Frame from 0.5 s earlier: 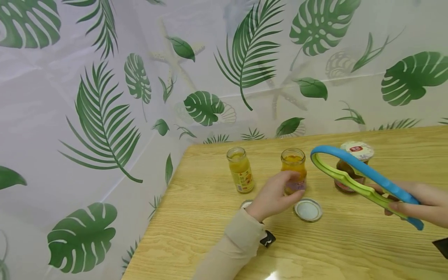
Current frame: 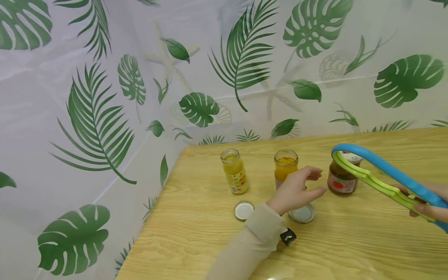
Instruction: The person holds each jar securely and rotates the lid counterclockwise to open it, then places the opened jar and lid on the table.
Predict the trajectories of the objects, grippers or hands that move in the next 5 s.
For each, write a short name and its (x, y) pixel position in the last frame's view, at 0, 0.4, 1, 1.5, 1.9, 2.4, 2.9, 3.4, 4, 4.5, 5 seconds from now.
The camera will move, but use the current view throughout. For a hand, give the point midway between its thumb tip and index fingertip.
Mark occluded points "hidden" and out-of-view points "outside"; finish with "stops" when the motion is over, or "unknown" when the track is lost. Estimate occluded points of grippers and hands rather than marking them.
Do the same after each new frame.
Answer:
blue and green jar opener: (382, 182) (406, 179) (410, 181) (411, 176) (398, 187) (358, 197) (322, 201) (314, 204) stops
brown jam jar with pink label: (343, 177) (343, 177) (347, 175) (346, 180) (341, 199) (316, 218) (290, 223) (284, 225) stops
patterned lid with red logo: (349, 156) (349, 156) (350, 154) (349, 160) (345, 178) (317, 196) (289, 199) (282, 201) stops
left hand: (323, 177) (335, 168) (349, 162) (353, 167) (351, 187) (326, 202) (300, 204) (295, 204) stops

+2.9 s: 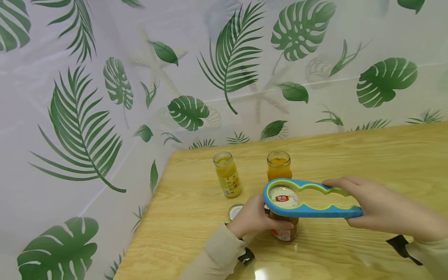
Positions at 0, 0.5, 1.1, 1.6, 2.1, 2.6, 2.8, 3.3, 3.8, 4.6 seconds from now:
blue and green jar opener: (314, 199) (307, 202) (305, 202) (304, 203) (304, 203) (305, 205) (307, 205) (313, 222) (316, 232) (316, 227)
brown jam jar with pink label: (284, 222) (279, 224) (279, 225) (278, 225) (279, 225) (279, 227) (280, 229) (286, 246) (288, 258) (289, 255)
patterned lid with red logo: (283, 198) (276, 201) (275, 201) (275, 201) (276, 201) (277, 203) (277, 203) (282, 223) (285, 236) (286, 230)
left hand: (293, 203) (288, 204) (288, 203) (287, 203) (288, 206) (288, 208) (288, 209) (290, 228) (291, 241) (293, 237)
right hand: (332, 195) (324, 197) (321, 198) (321, 198) (321, 199) (324, 200) (326, 200) (331, 210) (330, 217) (333, 213)

